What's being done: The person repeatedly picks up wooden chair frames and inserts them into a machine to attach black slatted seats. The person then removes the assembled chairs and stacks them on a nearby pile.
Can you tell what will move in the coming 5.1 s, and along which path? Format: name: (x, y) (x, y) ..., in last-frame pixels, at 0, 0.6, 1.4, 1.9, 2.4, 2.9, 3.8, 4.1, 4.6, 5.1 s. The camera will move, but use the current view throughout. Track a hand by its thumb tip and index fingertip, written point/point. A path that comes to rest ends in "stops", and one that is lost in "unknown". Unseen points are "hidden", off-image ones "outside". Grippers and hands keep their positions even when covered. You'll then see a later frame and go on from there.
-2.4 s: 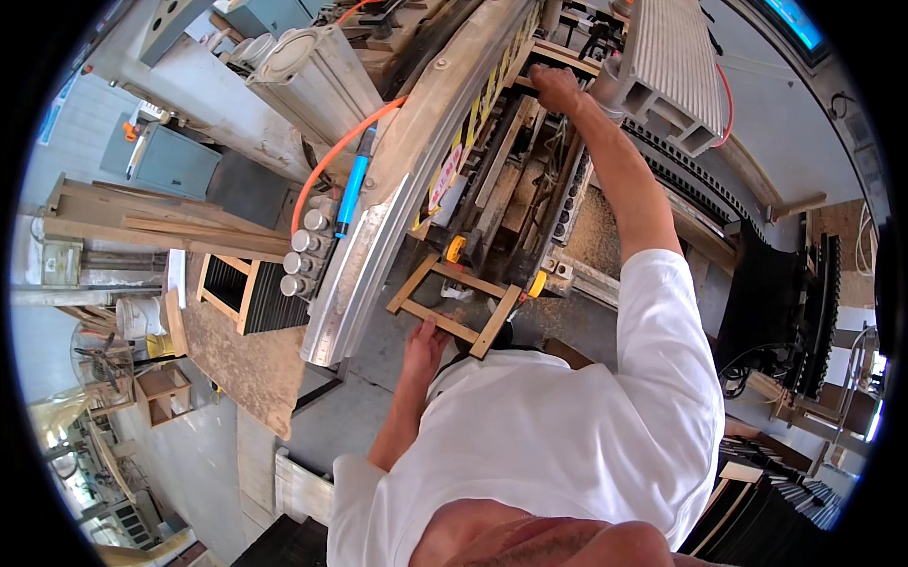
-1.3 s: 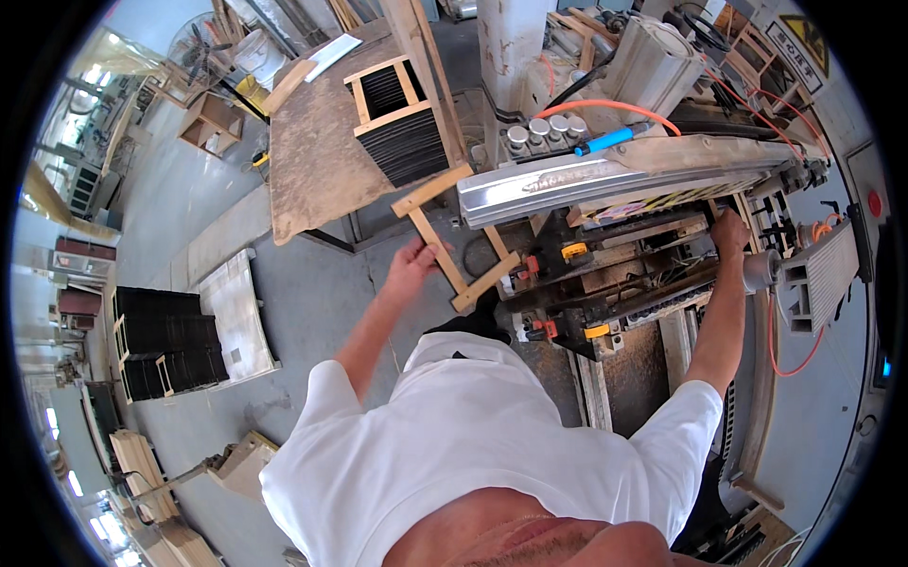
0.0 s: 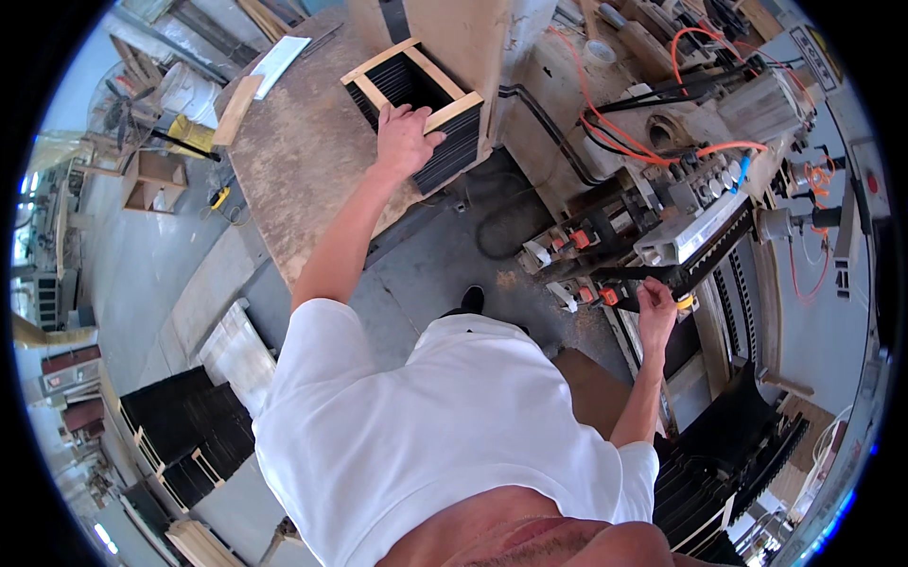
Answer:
wooden frame with black edges: hidden hidden (774, 221) (759, 188) (752, 201) (749, 236) (698, 294) (648, 285) (617, 270) (629, 280)
wooden frame with black edges: hidden (702, 540) (696, 537) (751, 460) (763, 324) (740, 227) (744, 197) (754, 185) (752, 180) (750, 178)
left hand: (443, 134)/(430, 109) (449, 125)/(437, 94) (665, 293)/(666, 281) (738, 189)/(727, 194) (728, 194)/(719, 197) (700, 234)/(705, 230) (606, 297)/(613, 286) (562, 285)/(567, 276) (546, 274)/(549, 268) (566, 276)/(568, 275)
right hand: (642, 289)/(645, 284) (658, 394)/(671, 387) (685, 536)/(690, 538) (714, 487)/(731, 484) (739, 352)/(748, 344) (719, 251)/(726, 242) (729, 207)/(730, 199) (737, 193)/(739, 187) (741, 187)/(739, 181) (743, 180)/(743, 175)

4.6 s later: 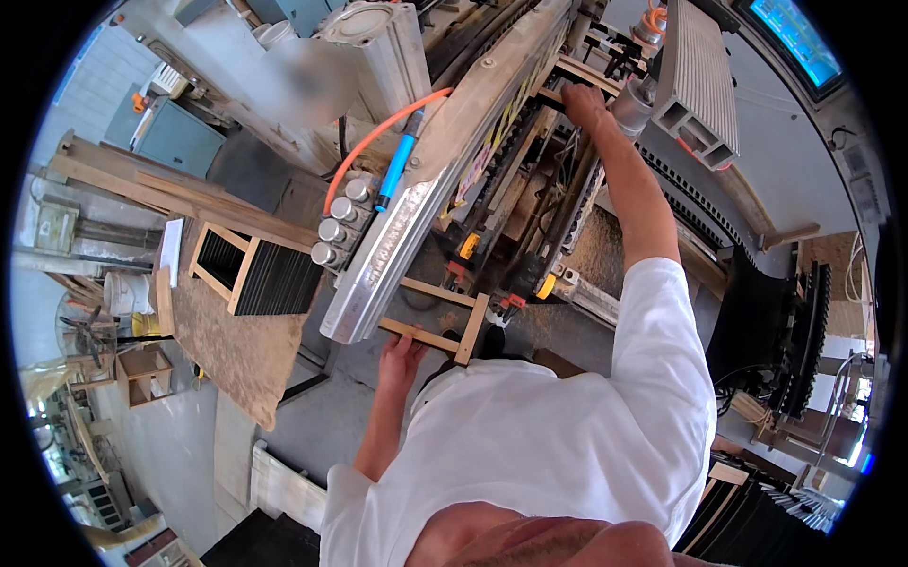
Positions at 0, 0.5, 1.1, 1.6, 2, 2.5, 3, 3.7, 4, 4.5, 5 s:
wooden frame with black edges: (428, 315) (461, 308) (443, 324) (417, 342) (364, 363) (290, 451) (293, 548) outside outside outside outside
wooden frame with black edges: (580, 88) (592, 83) (553, 83) (569, 84) (572, 100) hidden hidden hidden hidden hidden hidden
left hand: (408, 334)/(412, 325) (435, 321)/(441, 316) (424, 337)/(427, 331) (410, 352)/(411, 343) (382, 360)/(380, 346) (326, 412)/(324, 396) (318, 521)/(312, 513) (278, 562)/(277, 556) outside outside outside
right hand: (575, 104)/(570, 100) (587, 92)/(584, 87) (555, 101)/(550, 94) (566, 97)/(565, 92) (559, 105)/(566, 96) (404, 386)/(409, 366) (324, 477)/(324, 473) (255, 535)/(258, 532) (229, 545)/(234, 540) (220, 554)/(222, 548) outside/(233, 564)

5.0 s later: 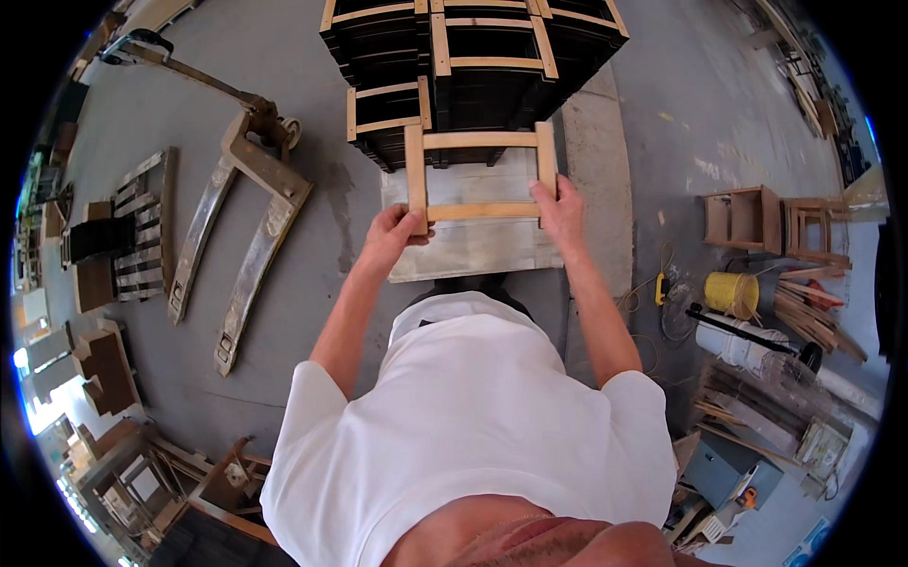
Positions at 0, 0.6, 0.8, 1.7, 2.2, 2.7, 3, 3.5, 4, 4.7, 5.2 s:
wooden frame with black edges: (481, 176) (509, 131) (497, 121) (413, 119) (439, 88) (481, 32) (481, 31) (484, 30) (494, 34) (490, 33) outside
left hand: (418, 209)/(425, 217) (460, 182)/(467, 186) (449, 173)/(457, 173) (369, 185)/(383, 183) (388, 148)/(401, 146) (430, 49)/(435, 57) (435, 58)/(426, 64) (426, 53)/(426, 60) (427, 48)/(421, 34) (429, 49)/(422, 35) (426, 3)/(425, 11)
right hand: (533, 185)/(539, 179) (557, 124)/(558, 126) (576, 88)/(562, 96) (551, 67)/(550, 80) (536, 56)/(538, 64) (533, 42)/(541, 61) (527, 46)/(542, 62) (537, 33)/(536, 40) (534, 50)/(545, 42) (536, 50)/(543, 44) (601, 14)/(588, 16)

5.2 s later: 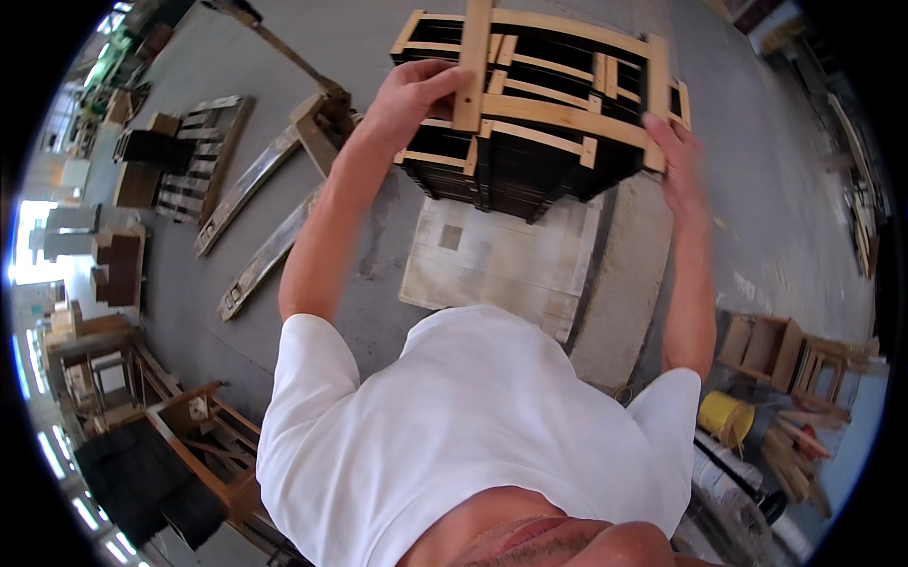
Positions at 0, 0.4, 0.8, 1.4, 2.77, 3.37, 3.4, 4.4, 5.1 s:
wooden frame with black edges: (562, 74) (602, 47) (623, 49) (595, 64) (385, 303) (285, 459) (286, 467) outside outside
left hand: (463, 70)/(470, 73) (475, 45)/(474, 26) (462, 20)/(475, 15) (478, 43)/(480, 39) (365, 341)/(369, 337) (312, 474)/(313, 468) (313, 480)/(315, 475) outside outside
right hand: (650, 114)/(642, 111) (714, 129)/(702, 107) (708, 116)/(697, 105) (655, 113)/(652, 117) (425, 261)/(435, 259) (285, 420)/(284, 410) (282, 428)/(280, 419) (312, 526)/(314, 522) (318, 481)/(320, 476)

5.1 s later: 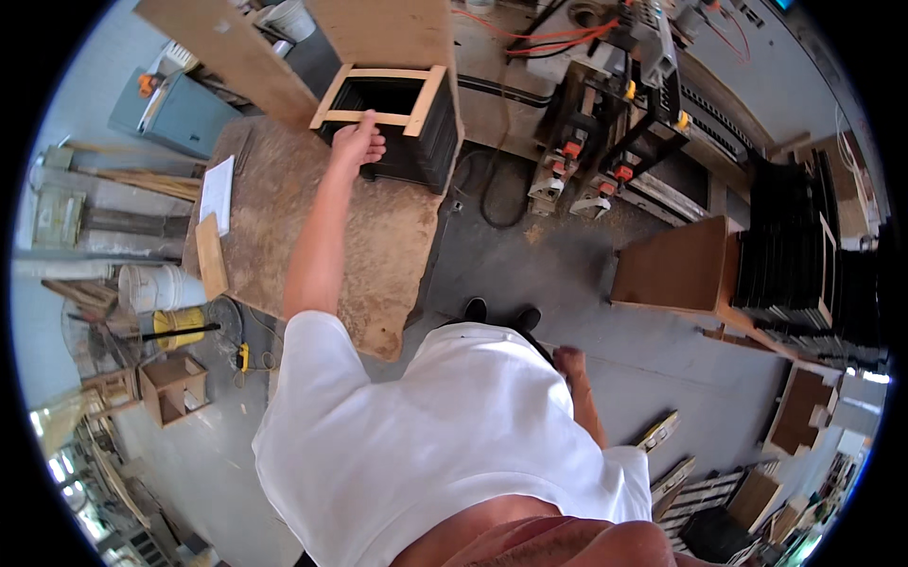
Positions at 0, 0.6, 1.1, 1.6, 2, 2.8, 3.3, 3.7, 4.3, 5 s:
wooden frame with black edges: hidden (668, 20) (668, 20) (647, 12) (648, 25) (670, 52) (678, 111) (636, 133) (606, 157) (599, 157)
wooden frame with black edges: (826, 269) (820, 251) (830, 249) (751, 158) (725, 100) (652, 52) (642, 33) (638, 28) (629, 9) (631, 9)
left hand: (373, 111)/(376, 134) (583, 221)/(579, 234) (657, 76)/(661, 86) (632, 16)/(634, 33) (631, 33)/(627, 38) (639, 66)/(637, 62) (635, 154)/(628, 144) (596, 178)/(588, 170) (576, 196)/(569, 192) (573, 191)/(567, 190)
right hand: (554, 350)/(552, 350) (819, 262)/(825, 267) (828, 260)/(830, 256) (764, 189)/(768, 177) (740, 124)/(740, 114) (657, 68)/(657, 60) (649, 47)/(646, 38) (641, 38)/(635, 30) (629, 17)/(626, 14) (629, 17)/(625, 12)

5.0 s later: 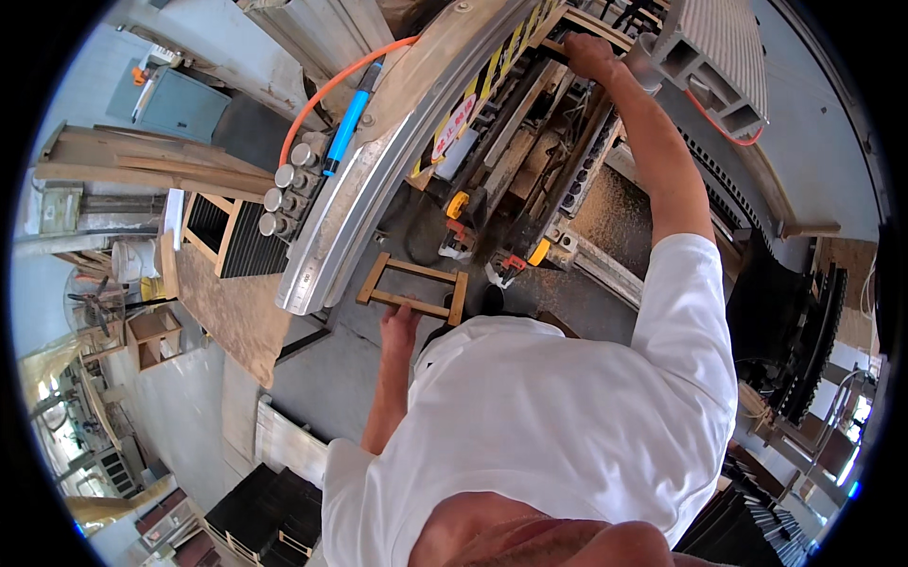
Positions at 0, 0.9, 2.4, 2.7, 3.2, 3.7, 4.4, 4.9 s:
wooden frame with black edges: (413, 288) (394, 314) (213, 221) (193, 236) (205, 220) (201, 234) stops
wooden frame with black edges: (680, 508) (680, 508) (680, 508) (680, 508) (680, 508) (681, 504) (672, 437) (658, 296)
left hand: (406, 302)/(407, 295) (395, 321)/(396, 315) (204, 239)/(207, 237) (229, 240)/(208, 232) (236, 225)/(221, 211) (459, 287)/(461, 268) (571, 61)/(575, 78) (567, 54)/(566, 66)
right hand: (575, 55)/(571, 47) (577, 54)/(576, 41) (514, 210)/(518, 205) (512, 278)/(519, 271) (647, 438)/(662, 436) (660, 507)/(668, 509) (613, 483)/(635, 478) (622, 344)/(635, 325)

